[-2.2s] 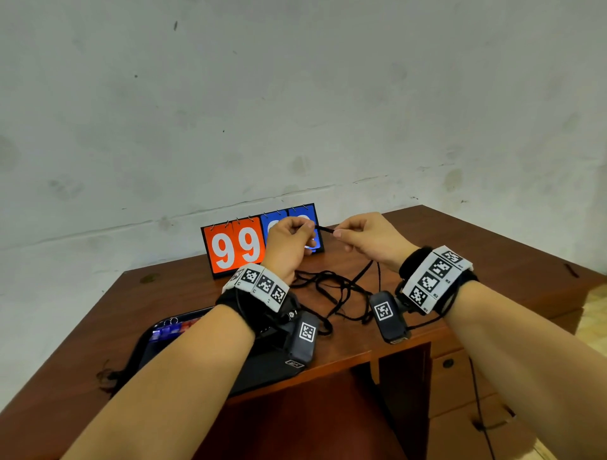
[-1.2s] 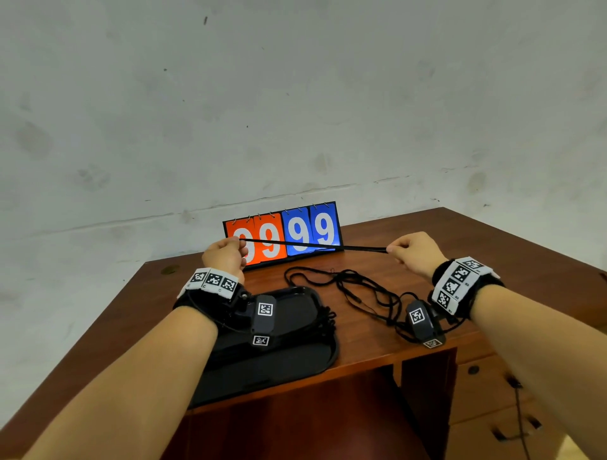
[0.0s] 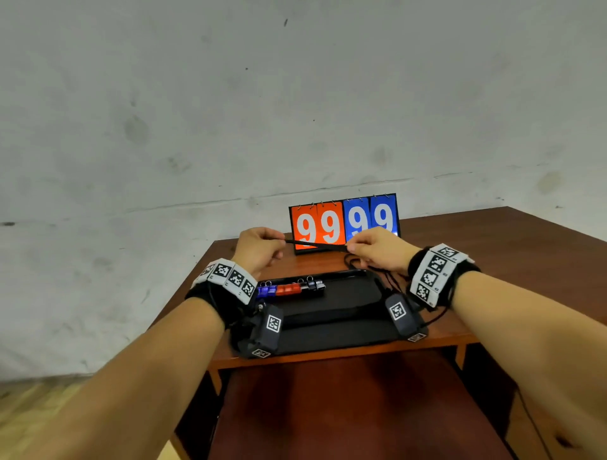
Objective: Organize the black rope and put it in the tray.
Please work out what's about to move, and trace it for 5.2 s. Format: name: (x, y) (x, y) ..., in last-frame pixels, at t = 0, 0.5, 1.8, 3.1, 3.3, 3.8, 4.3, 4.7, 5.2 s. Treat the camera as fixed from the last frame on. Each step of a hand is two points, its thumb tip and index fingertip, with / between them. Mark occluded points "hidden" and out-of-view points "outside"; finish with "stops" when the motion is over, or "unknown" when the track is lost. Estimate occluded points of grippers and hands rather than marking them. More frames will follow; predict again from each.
black rope: (327, 247) (299, 278) (314, 316) (317, 315) (322, 314) hidden hidden hidden hidden
black rope: hidden hidden hidden hidden hidden (413, 265) (400, 258) (406, 260) (418, 259)
left hand: (281, 244)/(283, 239) (227, 287)/(230, 285) (241, 319)/(240, 320) (243, 303)/(236, 297) (273, 288)/(271, 290) (375, 258)/(376, 262) (391, 250)/(391, 255) (387, 254)/(389, 259) (403, 254)/(399, 246)
right hand: (349, 244)/(347, 255) (368, 267)/(366, 273) (393, 305)/(393, 304) (396, 295)/(401, 295) (406, 285)/(406, 283) (441, 268)/(438, 262) (406, 276)/(397, 272) (419, 272)/(413, 272) (424, 256)/(417, 250)

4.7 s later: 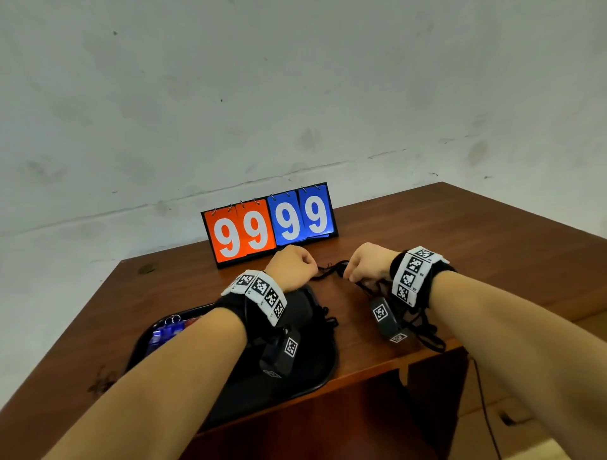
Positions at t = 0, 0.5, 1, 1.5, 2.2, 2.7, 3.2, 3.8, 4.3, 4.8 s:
black rope: (337, 269) (348, 270) (362, 256) (369, 260) (352, 260) (366, 222) (394, 225) (370, 270) (375, 264) (383, 254)
left hand: (314, 265)/(317, 270) (332, 263)/(328, 252) (343, 267)/(346, 266) (334, 250)/(340, 262) (337, 234)/(345, 245) (315, 248)/(313, 259) (316, 252)/(318, 260) (367, 245)/(371, 251) (370, 235)/(376, 231) (365, 248)/(365, 250)
right hand: (353, 280)/(347, 279) (355, 264)/(346, 258) (378, 252)/(370, 241) (423, 255)/(408, 250) (351, 243)/(349, 241) (384, 200)/(376, 199) (427, 210)/(416, 203) (361, 266)/(355, 256) (364, 256)/(365, 259) (367, 241)/(374, 238)

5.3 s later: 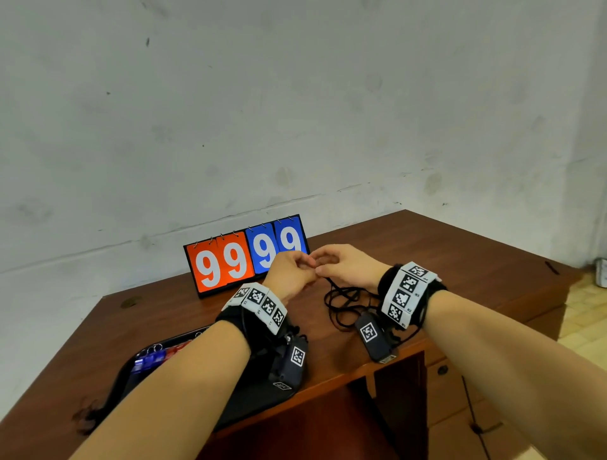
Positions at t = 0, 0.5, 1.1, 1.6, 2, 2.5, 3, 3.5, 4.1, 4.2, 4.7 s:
black rope: (334, 287) (288, 265) (210, 290) (184, 342) (196, 370) (201, 391) (205, 388) (226, 380) hidden hidden hidden
left hand: (317, 273)/(315, 268) (249, 259)/(250, 255) (134, 298)/(138, 292) (76, 370)/(81, 366) (89, 398)/(89, 398) (96, 417)/(96, 416) (103, 413)/(103, 415) (180, 344)/(189, 349) (327, 297)/(330, 297) (335, 294)/(337, 295) (337, 288)/(339, 287)
right hand: (315, 269)/(308, 259) (302, 263)/(303, 268) (273, 278)/(276, 283) (277, 314)/(276, 316) (288, 335)/(291, 338) (293, 344)/(292, 343) (292, 343)/(291, 342) (323, 308)/(317, 305) (392, 291)/(383, 288) (388, 295)/(381, 288) (370, 303)/(363, 295)

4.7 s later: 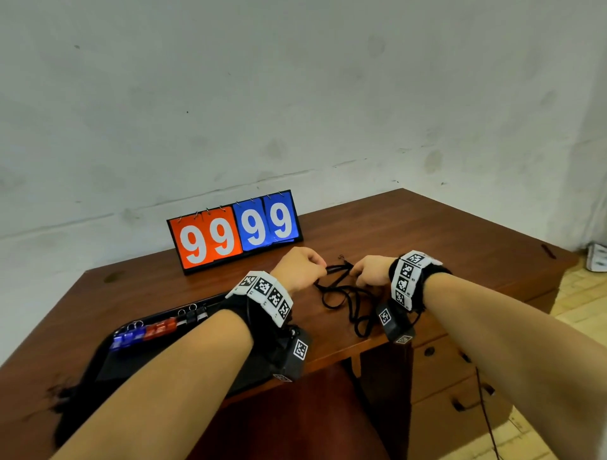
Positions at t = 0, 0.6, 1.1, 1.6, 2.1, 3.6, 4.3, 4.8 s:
black rope: (341, 285) (332, 267) (325, 276) (318, 261) (298, 278) (153, 287) (167, 339) (172, 364)
left hand: (324, 268)/(326, 267) (315, 261)/(318, 252) (328, 251)/(333, 244) (308, 255)/(315, 259) (310, 246)/(310, 239) (85, 298)/(79, 299) (66, 362)/(60, 363) (67, 382)/(66, 384)
right hand: (359, 284)/(352, 276) (350, 252)/(343, 250) (332, 251)/(324, 249) (335, 245)/(333, 242) (313, 243)/(304, 241) (228, 265)/(235, 274) (268, 308)/(266, 312) (276, 316)/(272, 324)

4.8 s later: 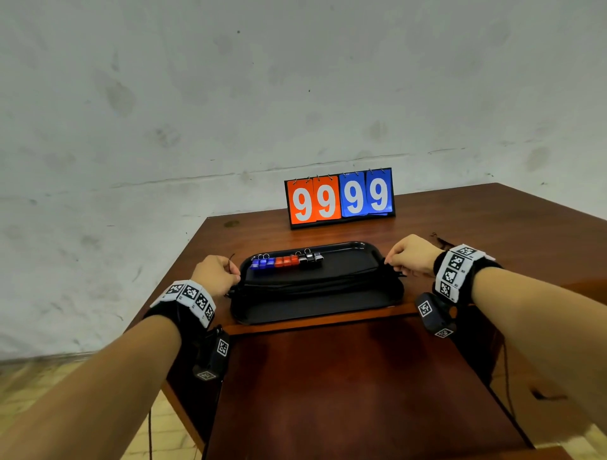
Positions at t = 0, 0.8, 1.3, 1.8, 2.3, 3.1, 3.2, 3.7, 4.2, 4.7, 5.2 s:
black rope: (313, 279) (312, 282) (329, 283) hidden hidden hidden hidden hidden hidden hidden hidden
black rope: (465, 263) (465, 263) (465, 263) (465, 263) (469, 267) (461, 252) (455, 247) (449, 241) (445, 248) (427, 206) (390, 210)
left hand: (236, 278)/(238, 278) (234, 285)/(236, 284) (288, 249)/(289, 236) (401, 245)/(402, 239) (453, 256)/(456, 257) (434, 237)/(439, 231) (430, 236)/(437, 224) (436, 232)/(439, 231) (434, 210)/(437, 212) (382, 196)/(385, 196) (320, 205)/(323, 204)
right hand: (392, 262)/(389, 268) (385, 261)/(387, 263) (406, 244)/(407, 246) (467, 251)/(462, 246) (470, 260)/(468, 254) (463, 229)/(458, 224) (460, 220)/(455, 215) (458, 208)/(452, 201) (438, 220)/(424, 202) (430, 209)/(420, 205) (424, 213)/(419, 215)

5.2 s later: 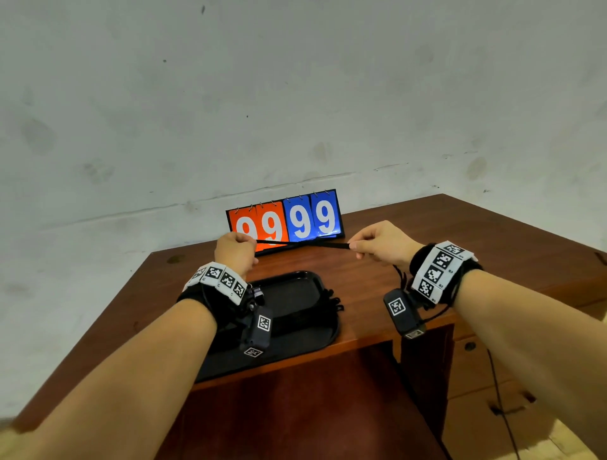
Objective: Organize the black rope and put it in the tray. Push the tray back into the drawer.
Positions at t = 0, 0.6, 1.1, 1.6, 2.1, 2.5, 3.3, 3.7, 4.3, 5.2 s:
black rope: (318, 244) (253, 273) (244, 297) (248, 322) (248, 331) (245, 332) hidden hidden hidden hidden
black tray: (261, 324) (261, 324) (261, 324) (261, 324) (261, 324) (261, 324) (253, 325) (253, 325) (252, 332) (254, 411)
left hand: (249, 241)/(252, 239) (158, 282)/(166, 278) (140, 315)/(146, 314) (140, 334)/(145, 336) (145, 343)/(145, 345) (148, 344)/(143, 347) (161, 325)/(165, 326) (164, 325)/(168, 325) (164, 332)/(166, 329) (135, 412)/(128, 425)
right hand: (352, 243)/(349, 246) (329, 265)/(330, 272) (334, 282)/(333, 289) (340, 298)/(342, 302) (346, 301)/(343, 305) (339, 302)/(337, 306) (321, 292)/(326, 295) (322, 292)/(326, 296) (313, 302)/(322, 304) (344, 364)/(355, 366)

